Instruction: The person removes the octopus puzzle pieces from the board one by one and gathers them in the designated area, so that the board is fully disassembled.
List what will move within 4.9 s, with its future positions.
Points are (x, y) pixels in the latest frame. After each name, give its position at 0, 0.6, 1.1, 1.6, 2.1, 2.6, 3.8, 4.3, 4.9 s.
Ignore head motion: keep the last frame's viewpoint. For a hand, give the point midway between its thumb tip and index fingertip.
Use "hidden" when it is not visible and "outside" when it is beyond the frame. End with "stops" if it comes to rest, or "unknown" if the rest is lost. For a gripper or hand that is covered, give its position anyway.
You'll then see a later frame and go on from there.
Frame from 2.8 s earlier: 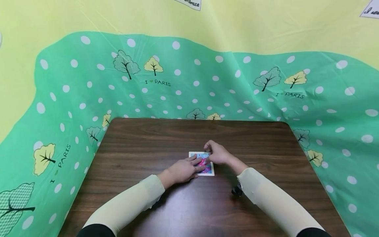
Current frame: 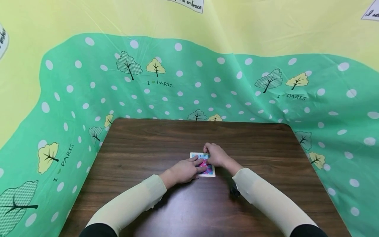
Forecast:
blue corner puzzle piece: (207, 157) (207, 157) (208, 157) (209, 157) (220, 155) (239, 155) (249, 156) stops
right hand: (212, 158) (213, 157) (212, 157) (214, 156) (226, 153) (246, 153) (255, 155) (254, 153) (230, 154)

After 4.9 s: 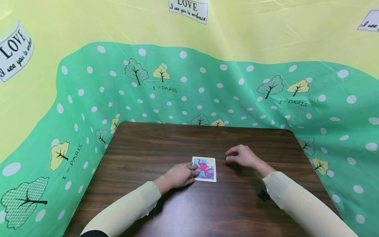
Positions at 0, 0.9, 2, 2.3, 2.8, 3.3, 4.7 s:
blue and pink edge puzzle piece: (204, 162) (204, 162) (203, 161) (203, 161) (203, 161) (203, 161) (216, 158)
right hand: (232, 157) (210, 161) (209, 161) (209, 161) (210, 161) (210, 161) (225, 158)

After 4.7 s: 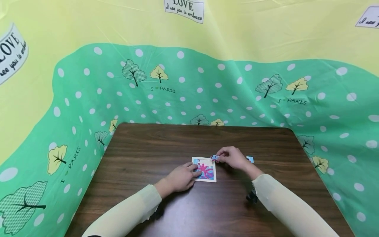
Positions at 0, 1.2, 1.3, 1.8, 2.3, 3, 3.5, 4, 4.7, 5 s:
blue and pink edge puzzle piece: (216, 158) (239, 159) stops
right hand: (225, 158) (248, 158) (248, 158) (247, 158) (243, 158) (215, 159) (205, 166) stops

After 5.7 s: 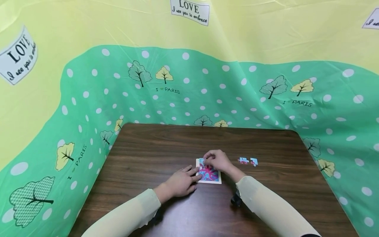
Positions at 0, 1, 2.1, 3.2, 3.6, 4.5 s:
blue corner puzzle piece: (203, 161) (228, 156) (231, 159) stops
left hand: (205, 182) (205, 183) (206, 183) (207, 183) (211, 187) unknown
right hand: (210, 161) (236, 154) (238, 158) (229, 165) (221, 170) (218, 172)

